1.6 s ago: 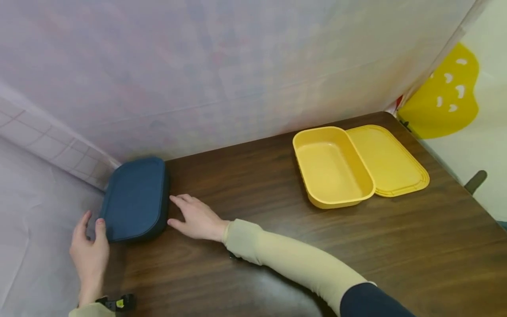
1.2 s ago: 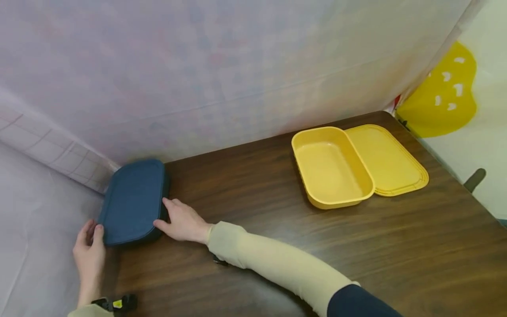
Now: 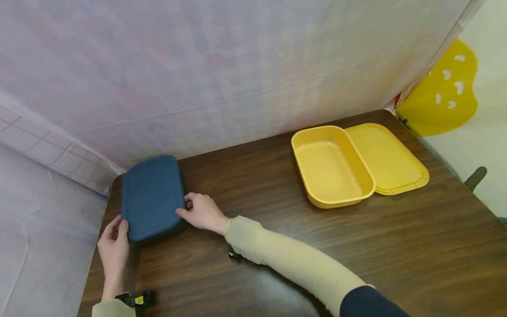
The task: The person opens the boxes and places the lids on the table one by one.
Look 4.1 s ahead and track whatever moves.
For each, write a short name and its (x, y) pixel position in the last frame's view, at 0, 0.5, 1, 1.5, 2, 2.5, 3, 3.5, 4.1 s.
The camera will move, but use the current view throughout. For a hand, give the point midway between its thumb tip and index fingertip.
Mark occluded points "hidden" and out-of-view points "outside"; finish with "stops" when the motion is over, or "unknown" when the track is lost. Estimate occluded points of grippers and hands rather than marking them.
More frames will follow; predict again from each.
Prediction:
dark blue box lid: (153, 198) (174, 193) (196, 189) (220, 185) (238, 183) (246, 184) stops
dark blue box base: (166, 233) (185, 232) (205, 228) (227, 227) (244, 225) (252, 226) (256, 225) stops
left hand: (132, 216) (155, 212) (179, 207) (202, 203) (219, 200) (227, 202) (231, 203) stops
right hand: (190, 203) (211, 200) (234, 196) (257, 197) (275, 197) (283, 197) (286, 197) stops

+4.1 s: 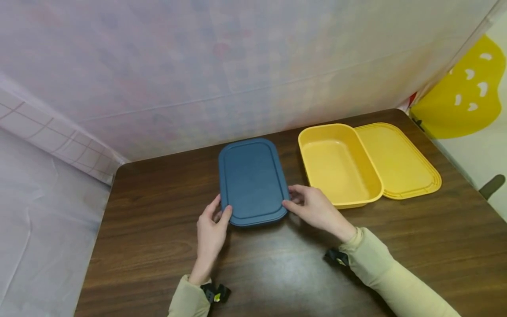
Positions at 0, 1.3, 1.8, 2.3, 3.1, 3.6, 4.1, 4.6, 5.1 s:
dark blue box lid: (253, 181) (250, 179) (249, 183) (246, 184) (237, 184) (225, 181) (178, 169) (141, 179) (139, 185)
dark blue box base: (258, 225) (257, 224) (286, 203) (283, 196) (277, 191) (269, 185) (252, 184) stops
left hand: (233, 199) (230, 196) (226, 197) (224, 199) (216, 196) (204, 194) (163, 193) (135, 201) (138, 206)

